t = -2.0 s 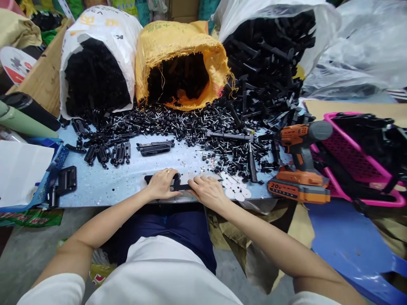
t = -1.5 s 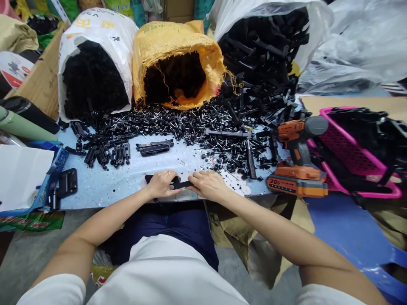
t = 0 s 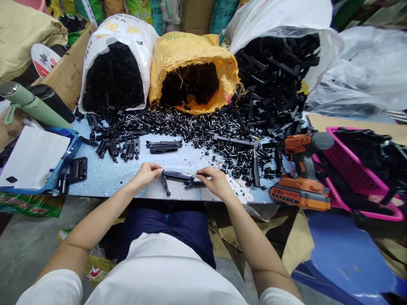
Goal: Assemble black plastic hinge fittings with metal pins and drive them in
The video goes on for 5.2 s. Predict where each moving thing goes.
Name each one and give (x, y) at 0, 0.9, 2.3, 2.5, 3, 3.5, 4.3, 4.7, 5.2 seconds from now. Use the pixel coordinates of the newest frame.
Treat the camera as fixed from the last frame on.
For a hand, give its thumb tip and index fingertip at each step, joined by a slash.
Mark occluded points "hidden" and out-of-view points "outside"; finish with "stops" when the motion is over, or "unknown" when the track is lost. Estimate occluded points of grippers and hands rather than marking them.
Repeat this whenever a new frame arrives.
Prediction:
black plastic hinge fitting: (178, 175) (176, 176) (176, 178) (182, 187) (187, 209) (162, 144) (161, 148) stops
black plastic hinge fitting: hidden hidden hidden hidden hidden hidden (180, 138) (181, 166) (181, 166)
short black plastic hinge link: hidden hidden hidden hidden hidden hidden (124, 117) (169, 160) (171, 166)
left hand: (166, 170)/(164, 171) (171, 183)/(167, 189) (190, 188)/(185, 176) (186, 189)/(176, 188) (177, 221)/(189, 189) (170, 151)/(167, 138) (131, 119)/(125, 113) (170, 163)/(173, 153) (170, 166)/(173, 154)
right hand: (197, 175)/(196, 174) (167, 178)/(160, 171) (198, 188)/(201, 177) (204, 201)/(213, 192) (189, 180)/(178, 169) (177, 104)/(176, 99) (173, 128)/(170, 118) (178, 157)/(174, 147) (177, 167)/(175, 151)

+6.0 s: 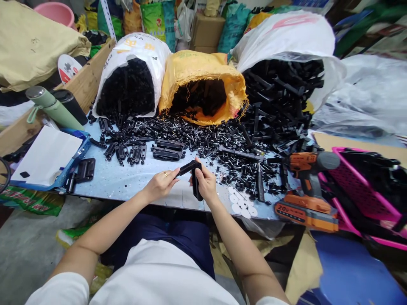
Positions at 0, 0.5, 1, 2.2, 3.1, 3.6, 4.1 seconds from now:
black plastic hinge fitting: (197, 181) (188, 188) (176, 184) (173, 182) (185, 182) stops
short black plastic hinge link: (186, 169) hidden hidden hidden (172, 191) (170, 192) hidden
long black plastic hinge arm: (240, 153) (238, 150) (207, 189) (204, 188) (211, 195) stops
left hand: (178, 180)/(182, 168) (182, 191)/(190, 186) (181, 189)/(182, 179) (194, 194)/(190, 181) (170, 171)/(169, 175) (173, 174)/(170, 172) (177, 193)/(173, 197)
right hand: (195, 168)/(194, 157) (245, 153)/(243, 152) (206, 183)/(206, 178) (199, 194)/(203, 191) (205, 176)/(204, 176) (198, 185)/(200, 187) (173, 190)/(168, 177)

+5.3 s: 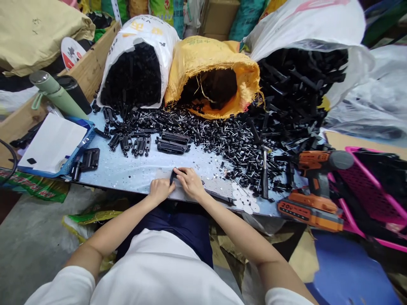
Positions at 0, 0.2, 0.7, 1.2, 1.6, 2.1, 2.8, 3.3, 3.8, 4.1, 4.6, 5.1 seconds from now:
black plastic hinge fitting: (181, 179) (184, 178) (193, 184) (201, 240) (174, 165) (174, 157) (174, 157) (174, 157) (174, 157) (174, 157) (174, 157) (158, 154)
black plastic hinge fitting: hidden hidden hidden hidden hidden hidden (191, 168) (191, 172) (189, 181) (191, 179) (186, 174) (162, 180)
short black plastic hinge link: hidden hidden hidden hidden hidden (147, 147) (150, 154) (168, 171) (175, 172) (178, 172) (179, 172) (150, 183)
left hand: (176, 181)/(171, 184) (179, 181)/(173, 184) (197, 179)/(189, 178) (178, 234)/(193, 223) (181, 173)/(183, 162) (151, 134)/(149, 136) (150, 162)/(151, 161) (167, 176)/(167, 175) (178, 173)/(181, 164) (179, 174)/(183, 164) (179, 172)/(183, 161) (150, 174)/(145, 168)
right hand: (179, 174)/(173, 167) (181, 179)/(178, 169) (210, 196)/(221, 194) (221, 233)/(194, 214) (195, 117)/(197, 117) (212, 87)/(214, 95) (191, 170)/(192, 158) (191, 166)/(203, 161) (189, 170)/(184, 162) (190, 170)/(186, 159) (181, 178)/(183, 161) (165, 162)/(161, 157)

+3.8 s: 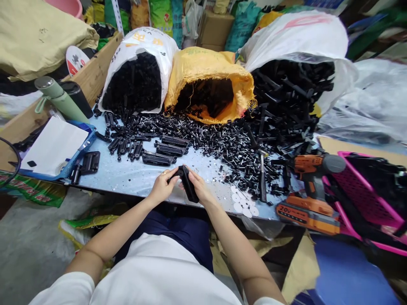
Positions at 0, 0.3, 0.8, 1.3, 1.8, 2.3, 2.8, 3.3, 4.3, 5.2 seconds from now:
black plastic hinge fitting: (158, 159) (158, 159) (158, 159) (158, 157) (174, 158) stops
black plastic hinge fitting: (188, 184) (190, 182) (185, 177) (161, 183) (175, 185) (188, 172) (172, 179) (174, 179) (190, 184) (190, 183)
short black plastic hinge link: (174, 175) (177, 175) (179, 175) (149, 186) hidden hidden hidden hidden (181, 190) (181, 189)
long black plastic hinge arm: hidden hidden hidden hidden hidden (253, 137) (208, 179) (207, 191) (219, 192) (220, 195)
left hand: (178, 176)/(180, 167) (179, 177)/(182, 167) (178, 175)/(182, 164) (149, 177)/(144, 171) (177, 186)/(186, 184) (191, 172)/(195, 174) (179, 178)/(181, 174) (187, 184)/(191, 178) (204, 143)/(206, 142) (175, 176)/(178, 174)
right hand: (189, 173)/(183, 165) (189, 173)/(185, 162) (181, 180)/(182, 164) (164, 166)/(160, 160) (254, 128)/(260, 130) (246, 151)/(247, 144) (205, 174)/(213, 176) (200, 198)/(204, 195) (215, 196)/(216, 191) (224, 152)/(224, 149)

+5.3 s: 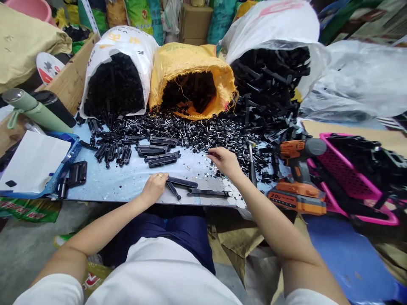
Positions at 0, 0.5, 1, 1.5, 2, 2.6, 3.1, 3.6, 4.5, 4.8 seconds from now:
black plastic hinge fitting: (152, 151) (152, 151) (152, 151) (152, 151) (152, 151) (152, 151) (151, 151) (157, 147) (162, 148) (162, 148)
black plastic hinge fitting: (182, 182) (182, 182) (181, 183) (181, 186) (182, 194) (194, 255) (161, 179) (153, 168) stops
long black plastic hinge arm: (208, 193) (208, 193) (202, 188) (204, 193) (199, 196) hidden hidden hidden hidden hidden
black plastic hinge channel body: hidden hidden hidden hidden hidden hidden hidden hidden (197, 101) (196, 139)
small metal pin: (208, 153) (198, 182) hidden hidden hidden hidden hidden hidden hidden hidden
left hand: (165, 179)/(169, 175) (168, 181)/(171, 174) (194, 197)/(193, 182) (195, 197)/(191, 184) (185, 200)/(176, 192) (171, 230)/(178, 225) (173, 187)/(165, 167) (171, 170)/(165, 154) (148, 121)/(150, 123) (141, 131)/(141, 128)
right hand: (208, 155)/(208, 153) (200, 182)/(200, 185) (198, 187)/(196, 187) (201, 196)/(196, 185) (197, 194)/(208, 191) (215, 263)/(196, 226) (162, 155)/(160, 152) (162, 146)/(163, 137) (192, 103)/(196, 107) (192, 152)/(193, 145)

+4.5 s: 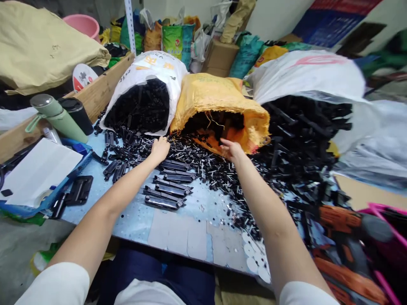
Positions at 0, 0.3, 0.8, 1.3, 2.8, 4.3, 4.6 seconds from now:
black plastic hinge channel body: (225, 136) (220, 182) (198, 220) (156, 228) (205, 237) (210, 282) (241, 264)
short black plastic hinge link: hidden hidden (180, 219) (143, 194) (187, 237) hidden (188, 265)
left hand: (166, 146)/(168, 147) (159, 159)/(159, 155) (177, 223)/(182, 222) (146, 200)/(144, 186) (187, 239)/(193, 232) unknown
right hand: (219, 137)/(221, 141) (214, 198)/(215, 188) (205, 229)/(200, 213) (160, 236)/(159, 226) (200, 238)/(197, 214) (214, 299)/(208, 257) (231, 290)/(238, 261)

